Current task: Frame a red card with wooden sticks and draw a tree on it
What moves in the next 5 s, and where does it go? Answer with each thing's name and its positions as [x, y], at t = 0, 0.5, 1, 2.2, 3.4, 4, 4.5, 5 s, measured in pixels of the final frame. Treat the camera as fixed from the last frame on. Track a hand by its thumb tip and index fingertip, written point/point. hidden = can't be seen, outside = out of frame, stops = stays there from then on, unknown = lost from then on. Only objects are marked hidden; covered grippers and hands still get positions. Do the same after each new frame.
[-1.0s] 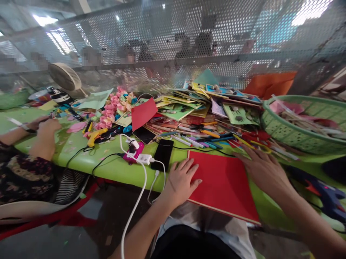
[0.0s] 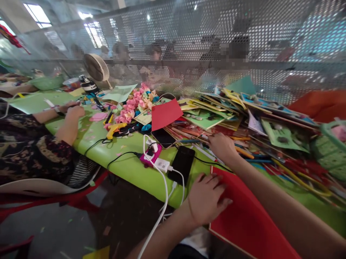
thin wooden stick: hidden hidden [240, 178] [249, 178] [243, 178] [242, 178] [242, 178] [244, 181]
left hand: [233, 201]/[228, 187] [231, 198]/[228, 187] [220, 186]/[219, 174] [219, 181]/[219, 169] [215, 175]/[216, 168] [216, 178]/[216, 168] [215, 176]/[215, 166] [219, 174]/[221, 175]
right hand: [209, 141]/[209, 143] [255, 167]/[250, 165] [271, 189]/[260, 186] [292, 188]/[281, 187] [279, 188]/[269, 188] [276, 188]/[268, 187] [275, 187]/[268, 185] [275, 188]/[269, 189]

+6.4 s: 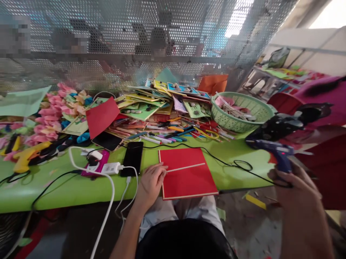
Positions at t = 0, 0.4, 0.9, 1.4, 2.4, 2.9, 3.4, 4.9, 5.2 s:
blue hot glue gun: [277, 152] [266, 145] [207, 143] [184, 147] [178, 148] stops
left hand: [164, 172]/[167, 174] [164, 173]/[167, 175] [166, 175]/[170, 175] [169, 177]/[171, 177] stops
right hand: [277, 165]/[263, 154] [259, 161]/[257, 153] [206, 153]/[209, 158] [182, 155]/[192, 160] [176, 155]/[190, 160] [177, 156]/[190, 160] stops

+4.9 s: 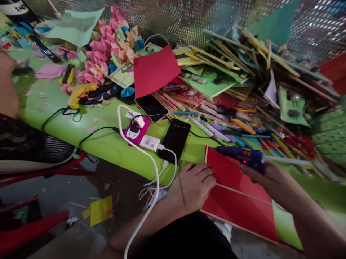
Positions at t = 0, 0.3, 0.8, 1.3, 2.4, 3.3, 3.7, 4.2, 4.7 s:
blue hot glue gun: [244, 155] [247, 156] [244, 155] [249, 157] [252, 158] [258, 161] [253, 158] [263, 163] [269, 165]
right hand: [238, 165]/[251, 176] [241, 166]/[254, 177] [239, 165]/[251, 176] [243, 167]/[256, 179] [244, 168]/[259, 181] [250, 170]/[262, 182] [246, 169]/[262, 182] [255, 172]/[268, 186] [260, 175]/[273, 189]

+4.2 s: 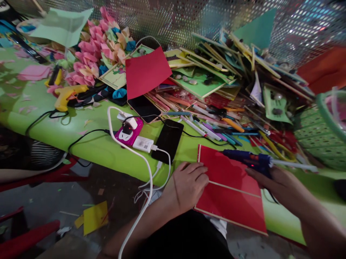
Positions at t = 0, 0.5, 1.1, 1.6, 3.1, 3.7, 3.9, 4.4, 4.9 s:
blue hot glue gun: [252, 159] [257, 161] [260, 161] [260, 162] hidden [255, 164] [258, 165] [261, 166] [265, 166]
left hand: [207, 181]/[208, 182] [206, 181]/[208, 181] [205, 180]/[208, 181] [205, 181]/[208, 181] [198, 177]/[206, 179] [200, 178]/[204, 179] [205, 179]/[208, 180] [206, 182]/[211, 181] [208, 181]/[211, 183]
right hand: [244, 168]/[257, 181] [249, 170]/[261, 184] [249, 170]/[263, 184] [250, 170]/[267, 185] unknown

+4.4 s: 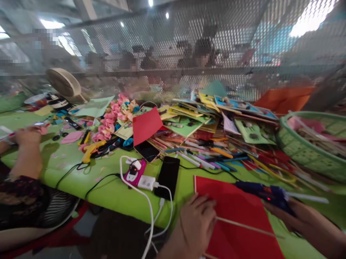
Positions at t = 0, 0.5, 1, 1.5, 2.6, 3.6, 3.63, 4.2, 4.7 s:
blue hot glue gun: [261, 190] [262, 189] [254, 187] [252, 187] [254, 187] [263, 189] stops

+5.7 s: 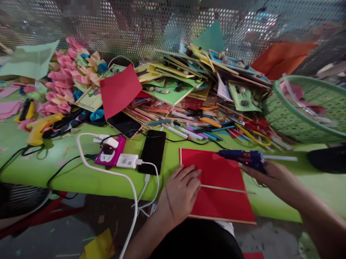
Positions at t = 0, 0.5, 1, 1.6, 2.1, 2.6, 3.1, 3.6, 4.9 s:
blue hot glue gun: [245, 158] [248, 157] [248, 157] [253, 159] [253, 159] [262, 161] [260, 160] [260, 160] [270, 162]
right hand: [240, 166]/[257, 178] [241, 165]/[261, 179] [242, 166]/[261, 179] [248, 167]/[264, 180] [247, 167]/[264, 181] [254, 168]/[269, 181] [253, 168]/[270, 181] [252, 168]/[267, 180] [262, 169]/[280, 185]

